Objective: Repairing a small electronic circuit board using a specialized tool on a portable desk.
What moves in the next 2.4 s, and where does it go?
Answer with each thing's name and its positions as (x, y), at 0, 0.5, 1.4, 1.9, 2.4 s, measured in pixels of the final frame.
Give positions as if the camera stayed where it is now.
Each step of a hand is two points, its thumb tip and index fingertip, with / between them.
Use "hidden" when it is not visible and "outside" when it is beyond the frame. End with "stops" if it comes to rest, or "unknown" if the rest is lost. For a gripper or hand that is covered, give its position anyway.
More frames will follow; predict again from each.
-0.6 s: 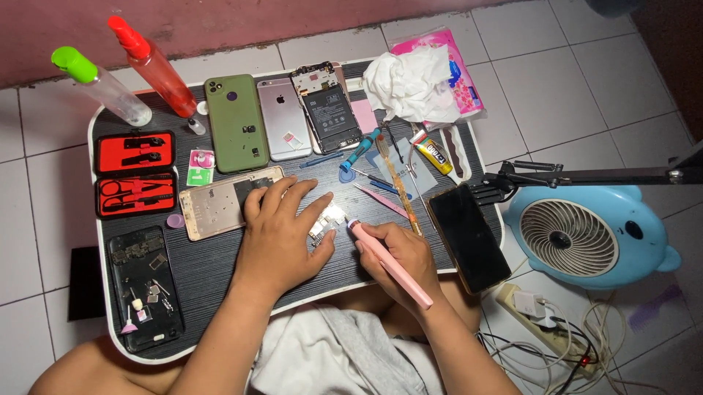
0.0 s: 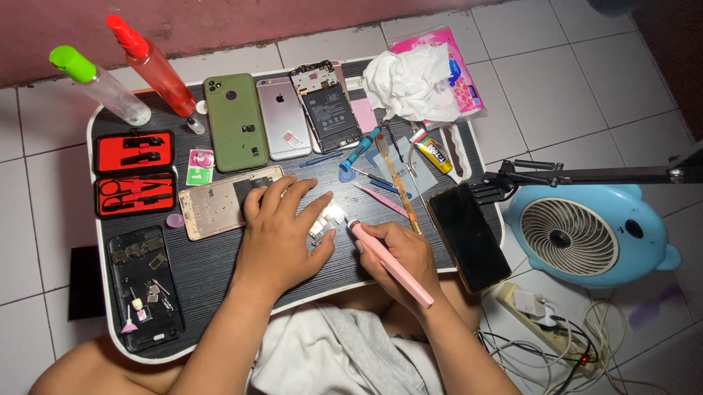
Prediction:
left hand: (332, 229)/(330, 196) (331, 230)/(333, 195) (319, 221)/(328, 200) stops

